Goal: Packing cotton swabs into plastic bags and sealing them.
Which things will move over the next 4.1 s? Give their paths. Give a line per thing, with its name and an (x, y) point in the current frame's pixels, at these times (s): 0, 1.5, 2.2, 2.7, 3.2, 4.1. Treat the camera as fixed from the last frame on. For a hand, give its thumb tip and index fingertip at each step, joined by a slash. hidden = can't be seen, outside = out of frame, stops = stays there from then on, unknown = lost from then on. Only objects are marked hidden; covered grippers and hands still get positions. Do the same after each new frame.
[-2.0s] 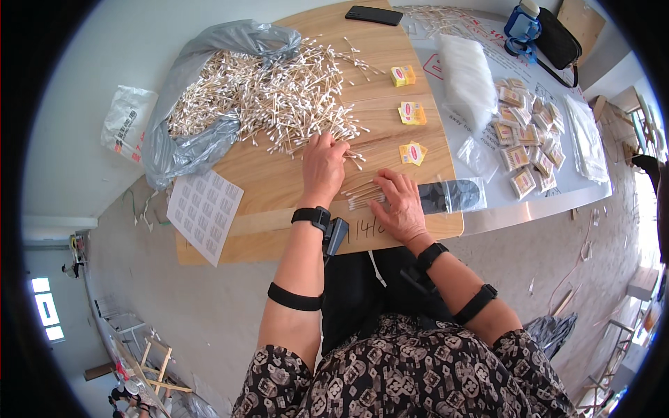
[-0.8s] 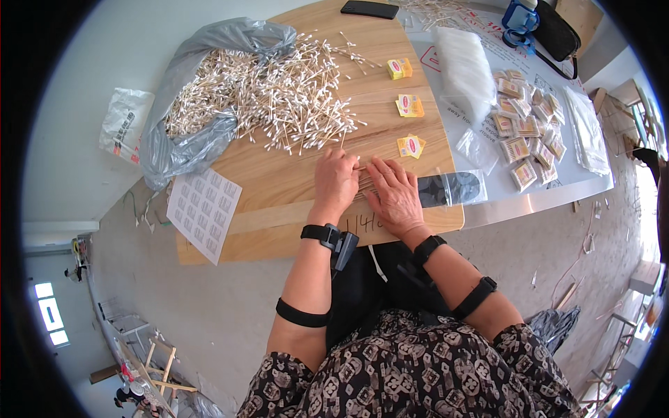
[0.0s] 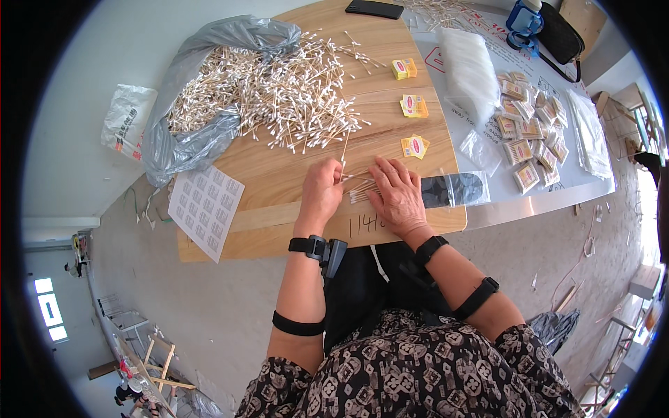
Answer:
bunch of cotton swabs: (363, 188) (375, 192) (381, 190) (386, 193) (388, 195) (392, 199)
left hand: (340, 182)/(340, 170) (376, 203)/(358, 173) (360, 172)/(361, 156) (385, 200)/(369, 170) (366, 187)/(352, 164) (399, 224)/(380, 188)
right hand: (373, 194)/(374, 169) (399, 178)/(398, 161) (399, 169)/(398, 154) (415, 179)/(413, 164) (404, 177)/(404, 160) (394, 223)/(395, 185)

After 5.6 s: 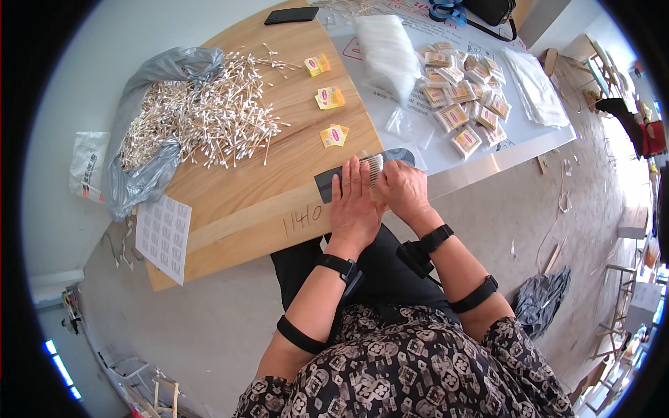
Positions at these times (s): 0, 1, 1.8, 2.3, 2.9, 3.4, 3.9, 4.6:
yellow label card: (339, 135) (339, 135) (333, 136) (333, 137) (334, 137) (358, 136) (359, 134) (371, 132)
yellow label card: (331, 137) (331, 137) (326, 139) (327, 140) (329, 139) (352, 138) (349, 137) (338, 128)
left hand: (382, 199)/(363, 163) (383, 193)/(350, 161) (325, 145)/(316, 137) (322, 148)/(316, 137) (323, 151)/(321, 143) (356, 160)/(340, 132) (332, 147)/(341, 124) (342, 153)/(336, 126)
right hand: (382, 174)/(389, 175) (394, 153)/(387, 158) (399, 154)/(388, 159) (432, 163)/(423, 171) (435, 165)/(431, 168) (380, 139)/(378, 132) (377, 151)/(360, 145) (374, 133)/(376, 131)

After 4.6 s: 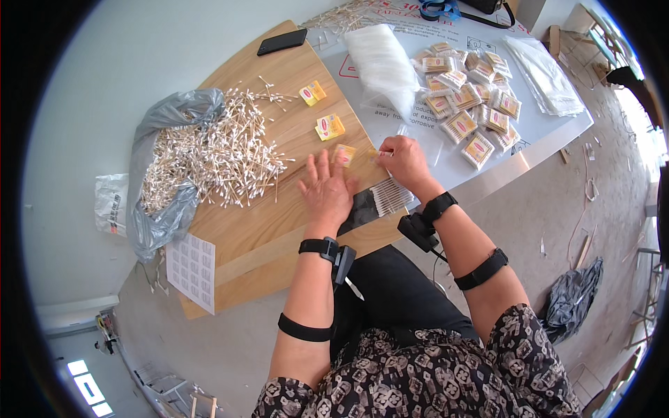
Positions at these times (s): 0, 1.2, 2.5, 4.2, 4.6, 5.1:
yellow label card: (376, 157) (371, 209) (390, 196) (398, 190) stops
bunch of cotton swabs: hidden hidden hidden (294, 204) (291, 207) (320, 219)
left hand: (353, 180)/(343, 154) (363, 207)/(361, 207) (380, 218)/(377, 201) (290, 222)/(279, 200) (283, 218)/(270, 196) (332, 238)/(307, 211)
right hand: (381, 155)/(384, 153) (429, 186)/(427, 197) (405, 174)/(410, 184) (313, 212)/(301, 188) (307, 206)/(310, 205) (327, 214)/(326, 212)

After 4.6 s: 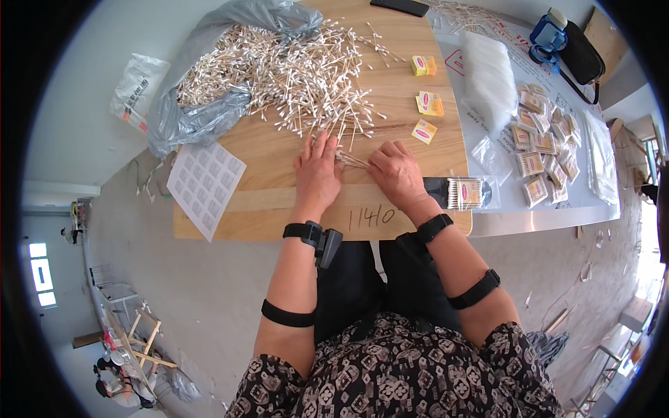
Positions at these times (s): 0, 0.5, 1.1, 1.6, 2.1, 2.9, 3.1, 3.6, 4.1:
bunch of cotton swabs: (352, 160) (380, 184) (382, 197) (378, 194) (381, 194) (379, 193) (379, 192) (373, 196) (373, 196)
left hand: (337, 167)/(335, 139) (383, 209)/(373, 170) (381, 212)/(364, 175) (371, 209)/(355, 169) (387, 221)/(367, 180) (389, 221)/(365, 181) (385, 222)/(366, 185) (326, 169)/(322, 146) (329, 153)/(326, 151)
right hand: (375, 165)/(379, 166) (393, 183)/(393, 180) (410, 192)/(409, 175) (404, 192)/(401, 175) (393, 204)/(392, 199) (393, 195)/(397, 193) (394, 196)/(395, 189) (382, 172)/(389, 165) (381, 163)/(388, 161)

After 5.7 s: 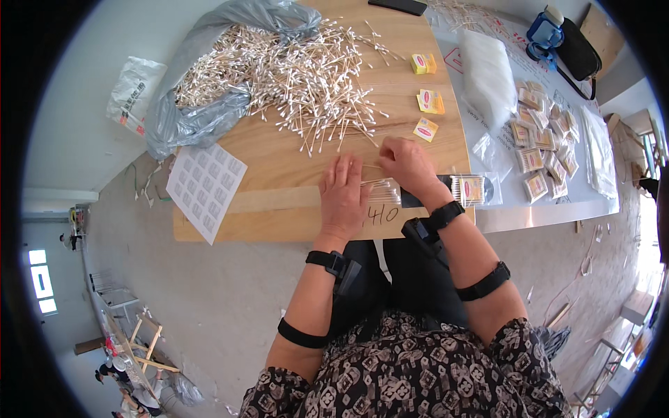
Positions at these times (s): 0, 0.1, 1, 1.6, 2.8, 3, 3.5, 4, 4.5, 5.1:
bunch of cotton swabs: (380, 191) (383, 190) (386, 189) (386, 191) (395, 185) (396, 192) (398, 197) (401, 201) stops
left hand: (367, 185)/(359, 160) (371, 186)/(362, 161) (374, 185)/(364, 161) (378, 188)/(367, 159) (399, 195)/(379, 164) (401, 213)/(383, 176) (405, 216)/(386, 184) (405, 216)/(391, 188) (406, 217)/(396, 193) (405, 216)/(394, 187)
right hand: (384, 162)/(386, 160) (382, 152)/(383, 147) (383, 140)/(387, 138) (386, 160)/(389, 160) (412, 177)/(410, 157) (414, 182)/(410, 161) (404, 178)/(405, 176) (411, 182)/(415, 184) (411, 181)/(416, 183) (411, 177)/(416, 174)

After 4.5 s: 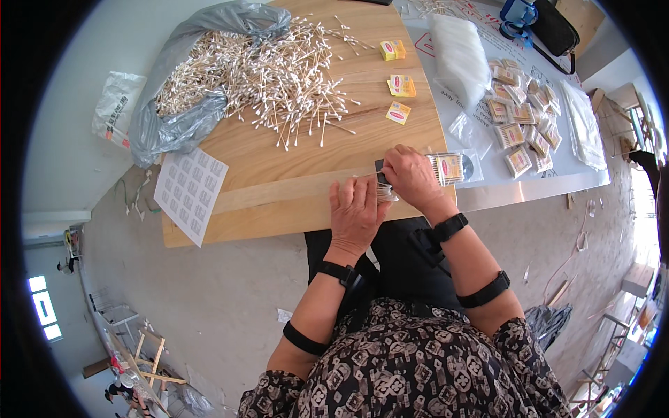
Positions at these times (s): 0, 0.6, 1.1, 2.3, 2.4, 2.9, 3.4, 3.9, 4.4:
bunch of cotton swabs: (383, 191) (383, 189) (382, 171) (382, 174) (380, 172) (387, 174) (394, 176) (385, 168) (388, 168)
left hand: (386, 202)/(374, 178) (385, 201)/(372, 173) (396, 181)/(371, 143) (384, 195)/(370, 157) (383, 194)/(363, 154) (398, 198)/(381, 160) (408, 200)/(388, 158) (370, 152)/(353, 131) (388, 175)/(374, 145)
right hand: (388, 165)/(393, 167) (388, 161)/(392, 158) (405, 157)/(404, 156) (396, 176)/(397, 173) (396, 176)/(398, 173) (399, 174)/(399, 174) (412, 163)/(410, 163) (416, 153)/(410, 140) (402, 166)/(402, 146)

